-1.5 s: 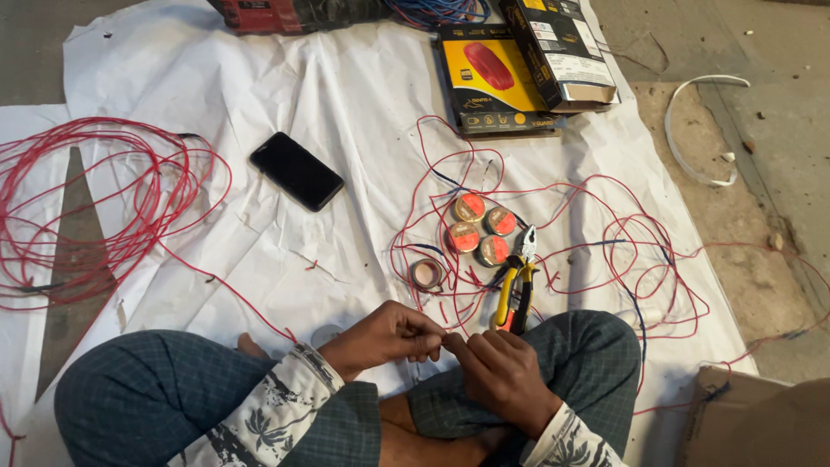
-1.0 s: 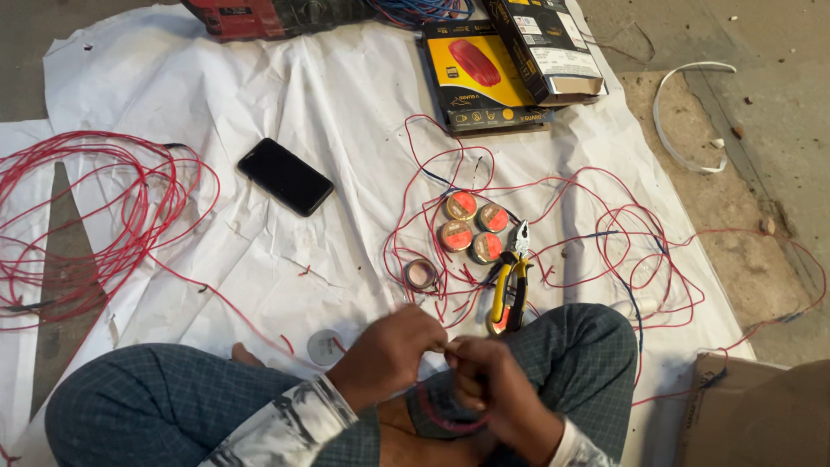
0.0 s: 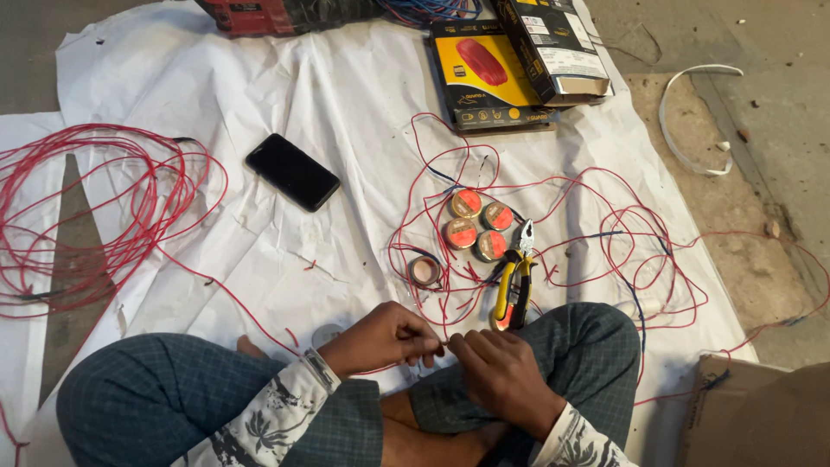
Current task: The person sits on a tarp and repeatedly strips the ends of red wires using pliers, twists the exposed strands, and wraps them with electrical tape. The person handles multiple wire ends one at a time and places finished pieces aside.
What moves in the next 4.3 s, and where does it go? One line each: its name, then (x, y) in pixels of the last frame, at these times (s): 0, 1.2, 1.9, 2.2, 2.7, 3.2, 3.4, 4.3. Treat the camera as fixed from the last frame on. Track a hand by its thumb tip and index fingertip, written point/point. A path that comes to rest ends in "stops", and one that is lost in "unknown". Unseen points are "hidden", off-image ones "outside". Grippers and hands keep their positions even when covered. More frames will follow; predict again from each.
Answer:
coiled red wire: (106, 214) (105, 215) (99, 213) (91, 217) (92, 218) (79, 215) (68, 215) (48, 216)
left hand: (438, 348)/(438, 356) (444, 342)/(445, 328) (432, 350)/(441, 333) (437, 322)/(452, 330) (449, 347)/(443, 341) (449, 354)/(450, 360) (446, 343)/(452, 345) (408, 314)/(418, 312)
right hand: (466, 369)/(453, 346) (464, 326)/(470, 346) (461, 333)/(466, 350) (458, 333)/(462, 345) (474, 335)/(477, 349) (456, 344)/(459, 357) (454, 334)/(450, 352) (432, 331)/(431, 307)

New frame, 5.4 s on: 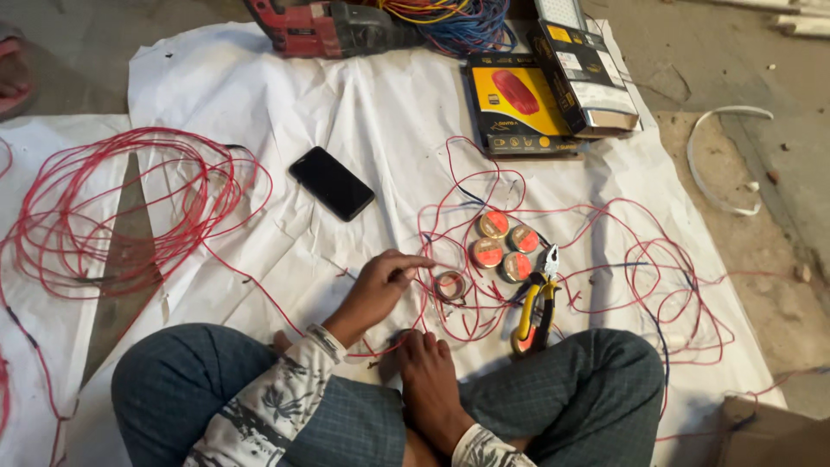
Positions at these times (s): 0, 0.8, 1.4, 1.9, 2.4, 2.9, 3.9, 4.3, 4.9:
blue electrical tape roll: hidden (466, 283) (449, 306) (470, 282) (463, 323) (480, 290) (454, 335) (470, 303) (492, 304)
coiled red wire: (136, 213) (151, 217) (154, 214) (151, 215) (152, 212) (159, 209) (162, 213) (160, 206) (154, 212)
left hand: (415, 271)/(431, 265) (451, 303)/(454, 295) (442, 294)/(443, 287) (446, 308)/(449, 302) (444, 308)/(450, 302) (437, 306)/(445, 307) (432, 307)/(442, 306) (444, 317)/(450, 306) (437, 314)/(448, 313)
right hand: (413, 386)/(406, 351) (463, 304)/(456, 298) (450, 322)/(445, 312) (461, 318)/(460, 276) (474, 310)/(469, 298) (487, 289)/(475, 305) (481, 312)/(467, 285) (478, 311)/(477, 317) (490, 303)/(479, 309)

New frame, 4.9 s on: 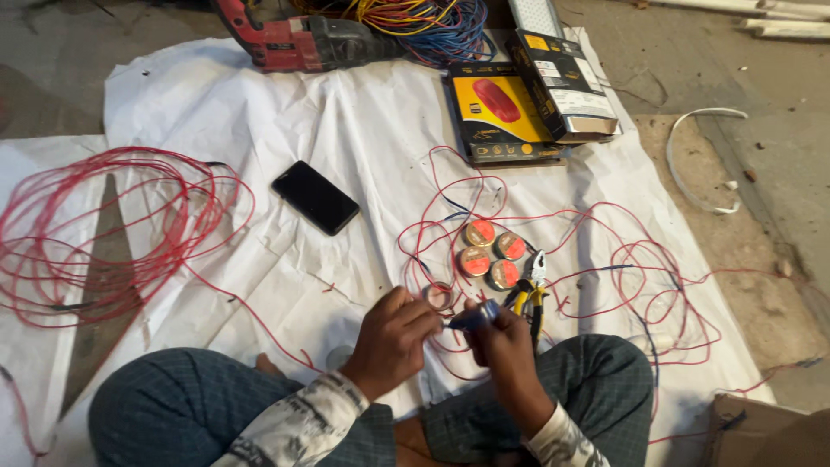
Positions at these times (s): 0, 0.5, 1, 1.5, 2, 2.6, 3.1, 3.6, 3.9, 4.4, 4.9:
blue electrical tape roll: (476, 317) (436, 357) (448, 332) (445, 351) (434, 303) (438, 341) (408, 296) (436, 324) (444, 325) (441, 341) (406, 286)
coiled red wire: (121, 233) (127, 232) (126, 234) (123, 234) (121, 231) (124, 231) (109, 227) (107, 236) (97, 235) (116, 235) (105, 232)
left hand: (421, 330)/(432, 329) (418, 324)/(428, 326) (441, 349)/(447, 312) (433, 347)/(444, 319) (429, 294)/(418, 317) (426, 337)/(453, 308) (410, 286)/(403, 301) (423, 319)/(436, 277) (433, 315)/(430, 301) (415, 338)/(447, 321) (397, 281)/(401, 298)
right hand: (474, 315)/(463, 321) (464, 349)/(449, 315) (464, 336)/(459, 352) (447, 349)/(442, 323) (449, 331)/(439, 334) (453, 326)/(457, 326) (442, 321)/(441, 326) (451, 300)/(453, 297) (455, 323)/(441, 317) (455, 314)/(446, 318) (444, 316)/(439, 314)

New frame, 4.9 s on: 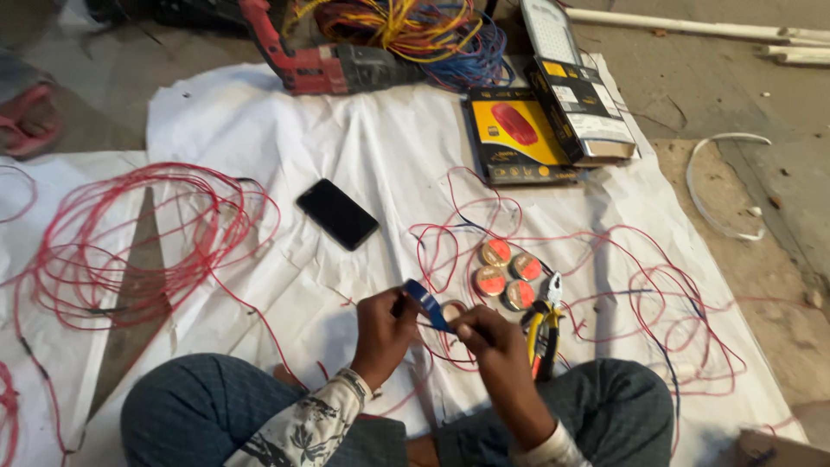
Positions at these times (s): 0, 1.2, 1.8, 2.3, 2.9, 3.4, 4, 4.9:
blue electrical tape roll: (423, 302) (450, 328) (423, 308) (449, 361) (437, 347) (444, 331) (437, 301) (435, 339)
left hand: (414, 297)/(418, 313) (446, 327)/(444, 288) (423, 303)/(427, 303) (447, 350)/(451, 335) (432, 320)/(438, 297) (441, 329)/(443, 312) (435, 325)/(442, 294) (424, 318)/(418, 316)
right hand: (459, 332)/(455, 330) (480, 339)/(463, 322) (443, 339)/(445, 315) (466, 345)/(451, 344) (454, 330)/(452, 323) (463, 345)/(451, 343) (461, 324)/(458, 316) (429, 326)/(427, 340)

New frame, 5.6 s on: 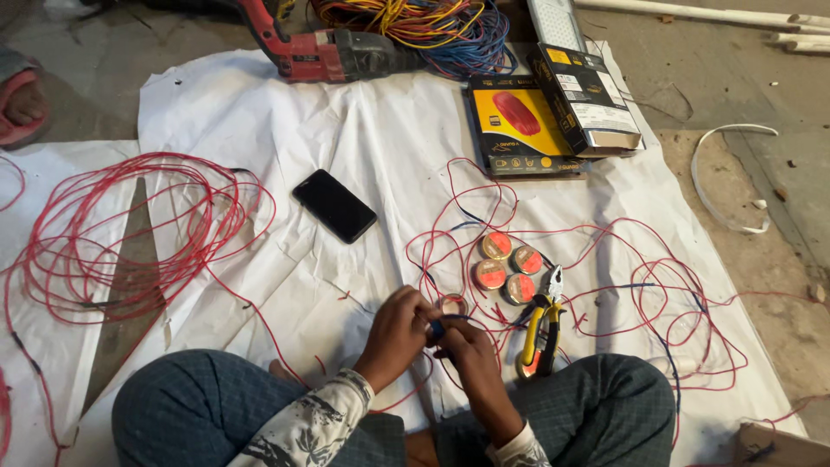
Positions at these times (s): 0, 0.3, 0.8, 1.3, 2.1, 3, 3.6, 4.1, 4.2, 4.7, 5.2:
blue electrical tape roll: (437, 332) (455, 354) (436, 363) (452, 370) (474, 380) stops
coiled red wire: (147, 236) (143, 243) (153, 238) (142, 219) (148, 252) (215, 271) (274, 279) (261, 290) (258, 290) (264, 287) (263, 284)
loose tangled red wire: (638, 291) (634, 291) (642, 292) (643, 293) (664, 298) (720, 307) (688, 299) (654, 299) (646, 299) (651, 304) (637, 302)
left hand: (431, 311)/(426, 313) (444, 321)/(447, 323) (440, 318)/(434, 323) (418, 299)/(424, 296) (437, 309)/(429, 316) (368, 297)/(371, 297) (455, 317)/(473, 303) (446, 323)/(447, 330) (440, 324)/(446, 323) (442, 330)/(446, 343) (443, 343)/(444, 344)
right hand: (447, 325)/(433, 335) (447, 321)/(436, 341) (440, 328)/(432, 348) (426, 371)/(416, 383) (486, 333)/(486, 310) (776, 251)/(753, 214) (474, 308)/(461, 304) (445, 330)/(437, 310) (440, 333)/(435, 318) (435, 352)/(433, 334) (466, 341)/(471, 339)

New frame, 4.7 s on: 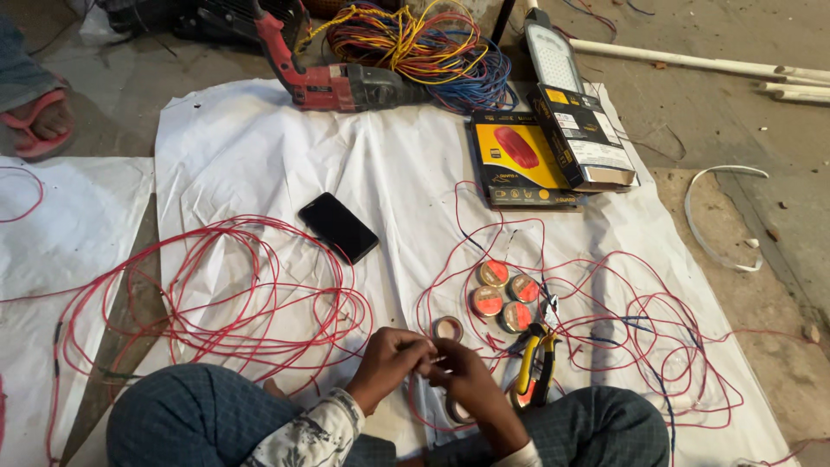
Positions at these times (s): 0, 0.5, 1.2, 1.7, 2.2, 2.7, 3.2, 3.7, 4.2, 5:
yellow and black pliers: (538, 349) (538, 349) (543, 326) (560, 323) (506, 415) outside outside (602, 406) (582, 384) (433, 360)
coiled red wire: (257, 296) (256, 293) (251, 295) (249, 288) (239, 295) (249, 297) (219, 281) (234, 281) (213, 289) (241, 285)
loose tangled red wire: (625, 326) (615, 325) (606, 323) stops
left hand: (429, 346)/(432, 360) (429, 359)/(430, 360) (413, 326)/(416, 318) (414, 324)/(419, 315) (412, 319)/(414, 313) (407, 315)/(412, 308) (266, 208)/(269, 198) (304, 235)/(304, 223) (356, 264)/(361, 258) (419, 308)/(419, 302)
right hand: (421, 368)/(421, 350) (453, 359)/(458, 357) (517, 343)/(555, 334) (562, 340)/(557, 347) (499, 432)/(520, 392) (500, 438)/(518, 405) (494, 447)/(507, 420) (567, 433)/(575, 415) (546, 416)/(579, 381) (421, 396)/(416, 362)

